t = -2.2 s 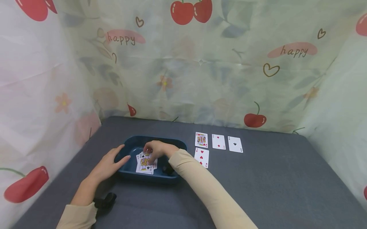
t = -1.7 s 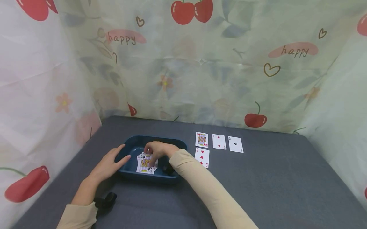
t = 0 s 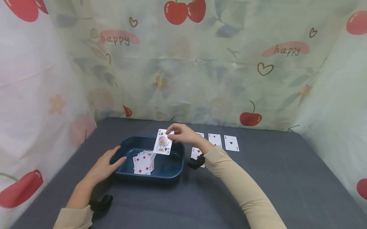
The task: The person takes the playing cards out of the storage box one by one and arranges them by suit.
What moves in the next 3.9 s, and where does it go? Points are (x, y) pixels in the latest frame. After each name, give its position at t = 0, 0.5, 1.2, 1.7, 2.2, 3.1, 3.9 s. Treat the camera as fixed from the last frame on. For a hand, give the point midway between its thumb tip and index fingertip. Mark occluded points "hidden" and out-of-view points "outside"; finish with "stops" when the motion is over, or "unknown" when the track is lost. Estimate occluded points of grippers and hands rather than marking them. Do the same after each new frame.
queen of spades card: (163, 142) (188, 136) (228, 134) (244, 139) (249, 143) (248, 144) (247, 145)
right hand: (168, 135) (192, 132) (229, 132) (245, 135) (250, 139) stops

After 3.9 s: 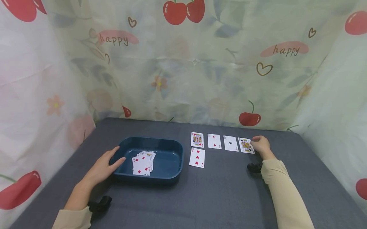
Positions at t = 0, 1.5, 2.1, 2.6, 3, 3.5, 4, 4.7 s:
right hand: (250, 140) (171, 136) (150, 144) (144, 150) (143, 154) (144, 158) stops

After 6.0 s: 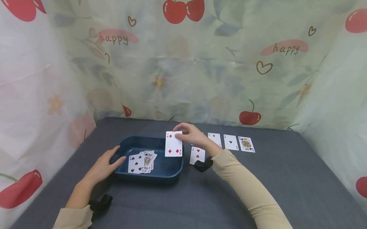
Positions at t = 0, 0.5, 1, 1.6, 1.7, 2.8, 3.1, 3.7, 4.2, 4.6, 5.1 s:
four of diamonds card: (174, 144) (194, 142) (210, 145) (217, 155) stops
right hand: (175, 133) (194, 131) (211, 136) (218, 144) (217, 145) (208, 142) (191, 140) (160, 140) (147, 144) (142, 148) (141, 152)

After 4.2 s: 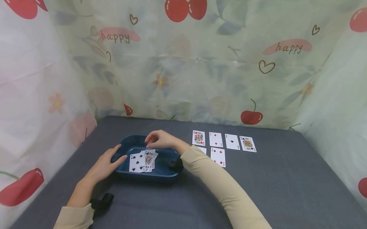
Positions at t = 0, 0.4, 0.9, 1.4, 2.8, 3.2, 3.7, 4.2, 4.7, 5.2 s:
five of spades card: (137, 163) (137, 163) (137, 163) (138, 163) (141, 152) (154, 144) (178, 143) (207, 145) (231, 148) (250, 155)
right hand: (148, 144) (144, 147) (142, 151) (141, 155) (150, 144) (162, 135) (184, 132) (211, 134) (234, 137) (250, 142)

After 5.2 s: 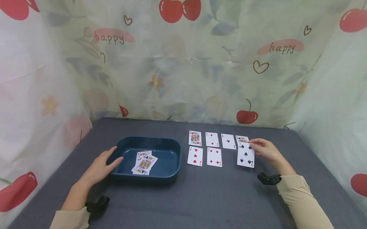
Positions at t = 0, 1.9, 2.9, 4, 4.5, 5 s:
five of spades card: (246, 155) (250, 161) stops
right hand: (245, 142) (251, 149) (196, 139) (150, 142) (146, 149) (149, 157)

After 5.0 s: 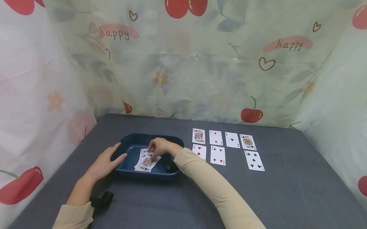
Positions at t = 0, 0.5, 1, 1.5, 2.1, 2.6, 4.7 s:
clubs face card: (148, 162) (148, 163) (143, 160) (146, 154) (161, 145) (175, 142) (228, 147)
right hand: (152, 154) (153, 156) (152, 152) (152, 144) (166, 135) (180, 131) (230, 135)

